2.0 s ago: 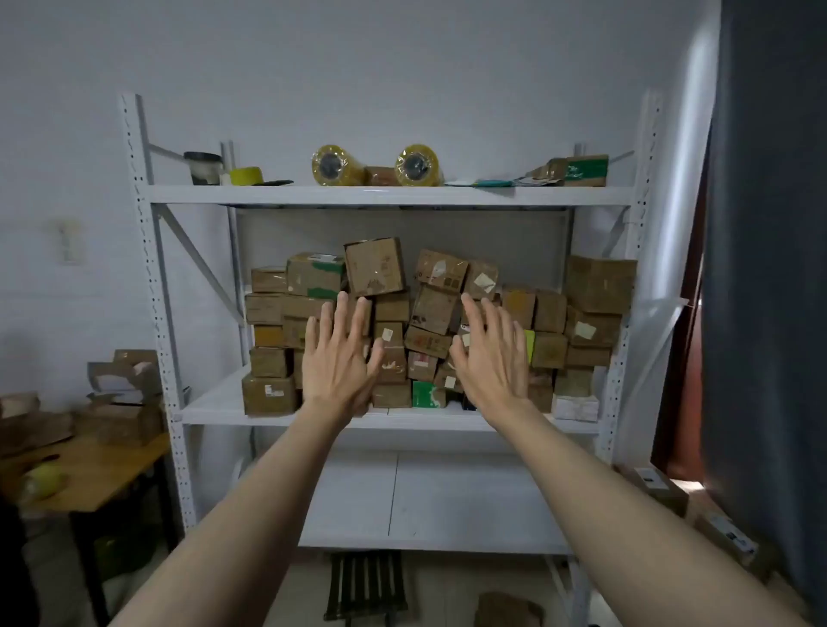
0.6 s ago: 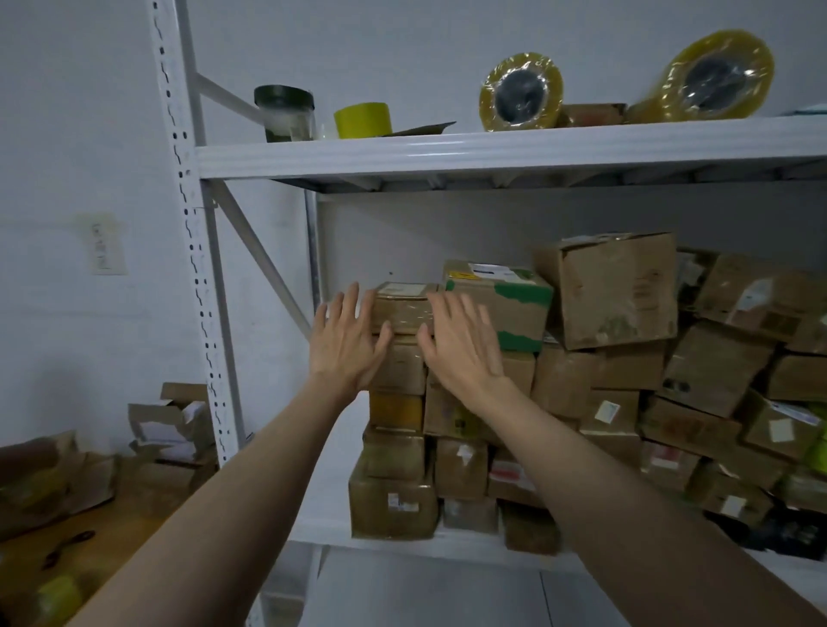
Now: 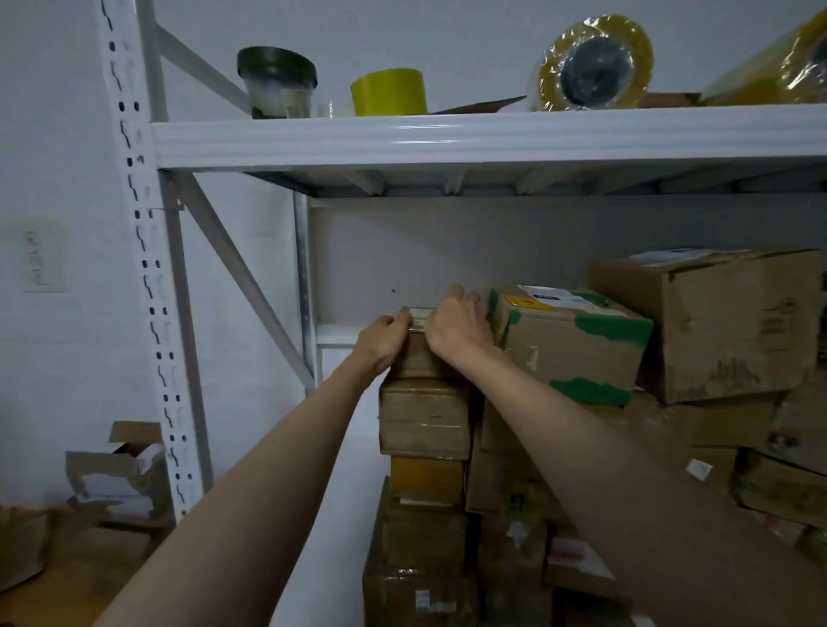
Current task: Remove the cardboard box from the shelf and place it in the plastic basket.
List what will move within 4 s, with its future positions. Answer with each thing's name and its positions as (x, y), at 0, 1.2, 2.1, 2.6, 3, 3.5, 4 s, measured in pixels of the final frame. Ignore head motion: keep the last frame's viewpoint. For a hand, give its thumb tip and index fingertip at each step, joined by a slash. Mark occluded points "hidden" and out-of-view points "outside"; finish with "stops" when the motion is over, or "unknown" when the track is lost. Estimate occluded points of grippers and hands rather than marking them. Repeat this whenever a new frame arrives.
small cardboard box with 122 label and red 4: (419, 346) (418, 273) hidden hidden hidden hidden hidden
left hand: (408, 306)/(407, 328) (363, 288)/(372, 263) unknown
right hand: (435, 312)/(454, 296) (442, 290)/(467, 260) unknown

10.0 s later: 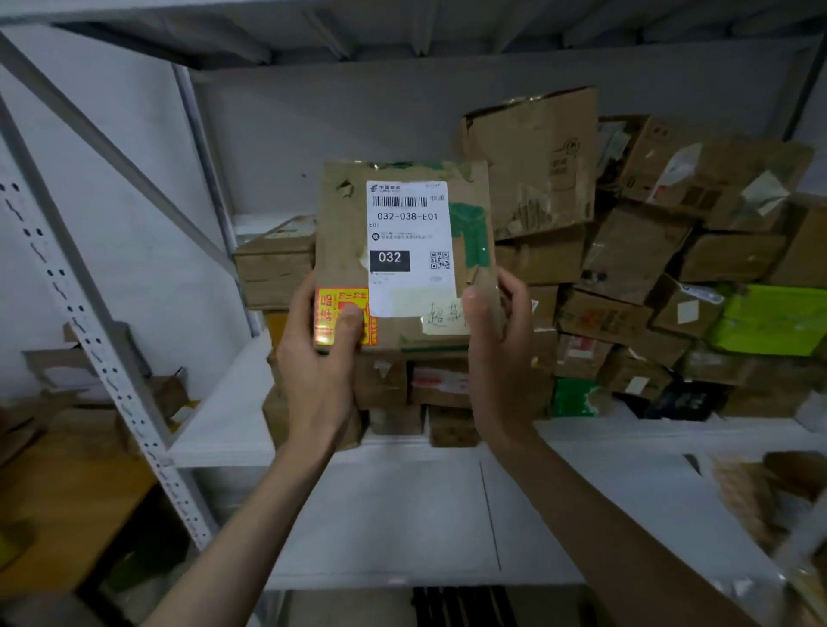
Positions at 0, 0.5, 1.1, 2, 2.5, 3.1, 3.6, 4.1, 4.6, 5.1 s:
cardboard box with green tape and 032 label: (406, 256) (696, 462) outside outside outside outside outside outside outside hidden
left hand: (349, 302)/(334, 275) (677, 508)/(632, 470) outside outside outside outside outside outside outside outside
right hand: (467, 291)/(484, 266) outside/(809, 482) outside outside outside outside outside outside outside outside

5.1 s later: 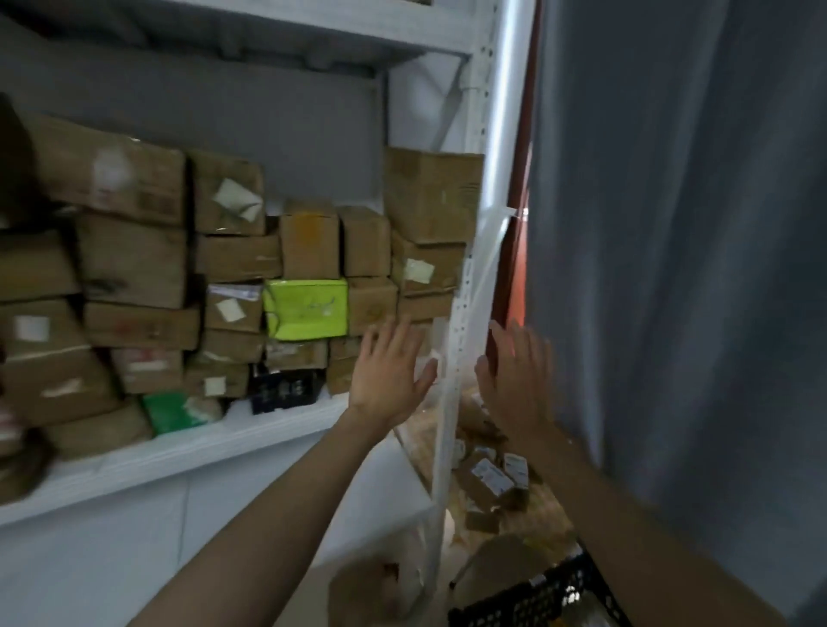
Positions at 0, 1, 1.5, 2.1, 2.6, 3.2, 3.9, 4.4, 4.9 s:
left hand: (433, 358)/(417, 328) outside outside outside outside outside outside outside outside
right hand: (485, 355)/(493, 327) outside outside outside outside outside outside outside outside

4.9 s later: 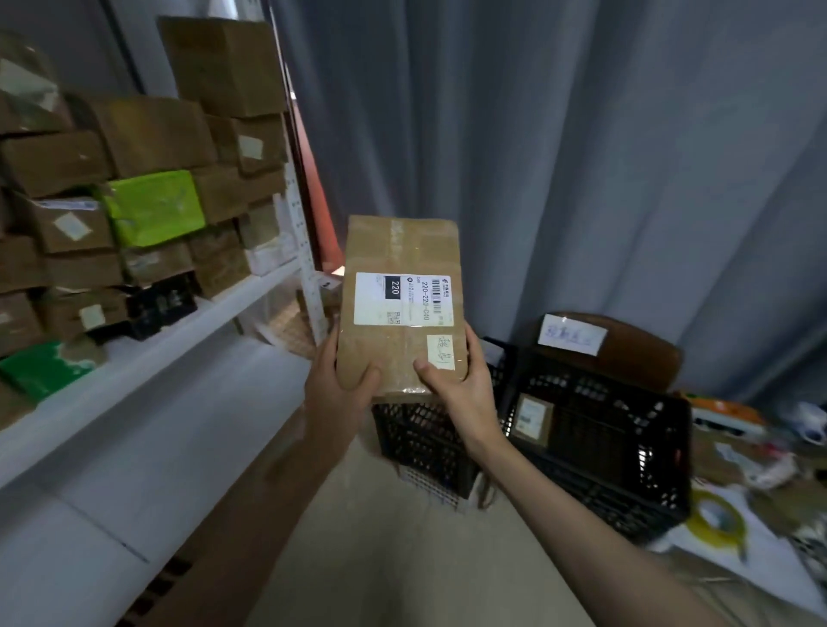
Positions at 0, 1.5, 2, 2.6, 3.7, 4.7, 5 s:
wide flat cardboard box with 220 label: (402, 308) (608, 403) (593, 426) (573, 445) (571, 430) stops
left hand: (380, 363)/(343, 322) (598, 402)/(585, 398) (584, 429)/(573, 422) (557, 460)/(541, 438) (570, 393)/(561, 383) (371, 247)/(339, 230) (230, 294)/(161, 275)
right hand: (415, 364)/(455, 320) (619, 412)/(630, 419) (601, 435)/(609, 437) (574, 473)/(588, 465) (590, 394)/(593, 388) (418, 234)/(410, 212) (297, 268)/(277, 225)

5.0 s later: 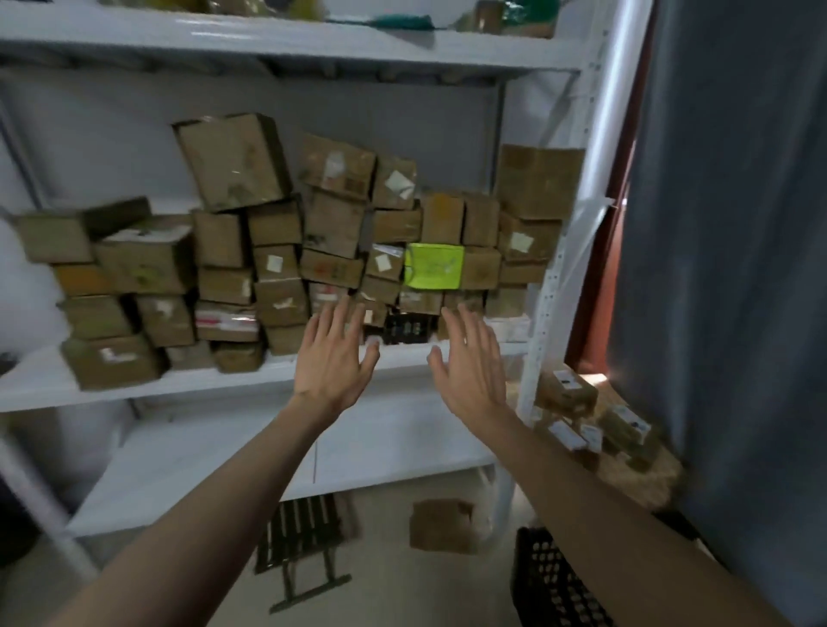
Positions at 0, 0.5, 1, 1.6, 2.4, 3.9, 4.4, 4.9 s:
long cardboard box marked 4-3-13: (75, 230) (75, 230) (75, 230) (61, 225) (37, 178) (349, 269) (547, 417) (656, 456)
left hand: (374, 340)/(357, 310) (156, 311)/(136, 287) (54, 254)/(28, 232) (10, 208)/(3, 199) outside/(12, 180) (292, 315)/(308, 278) (489, 434)/(509, 410) (616, 451)/(628, 445)
right hand: (436, 347)/(447, 309) (233, 309)/(241, 276) (132, 251)/(139, 222) (62, 202)/(97, 207) (18, 173)/(38, 175) (323, 321)/(378, 303) (518, 460)/(575, 464) (642, 470)/(673, 481)

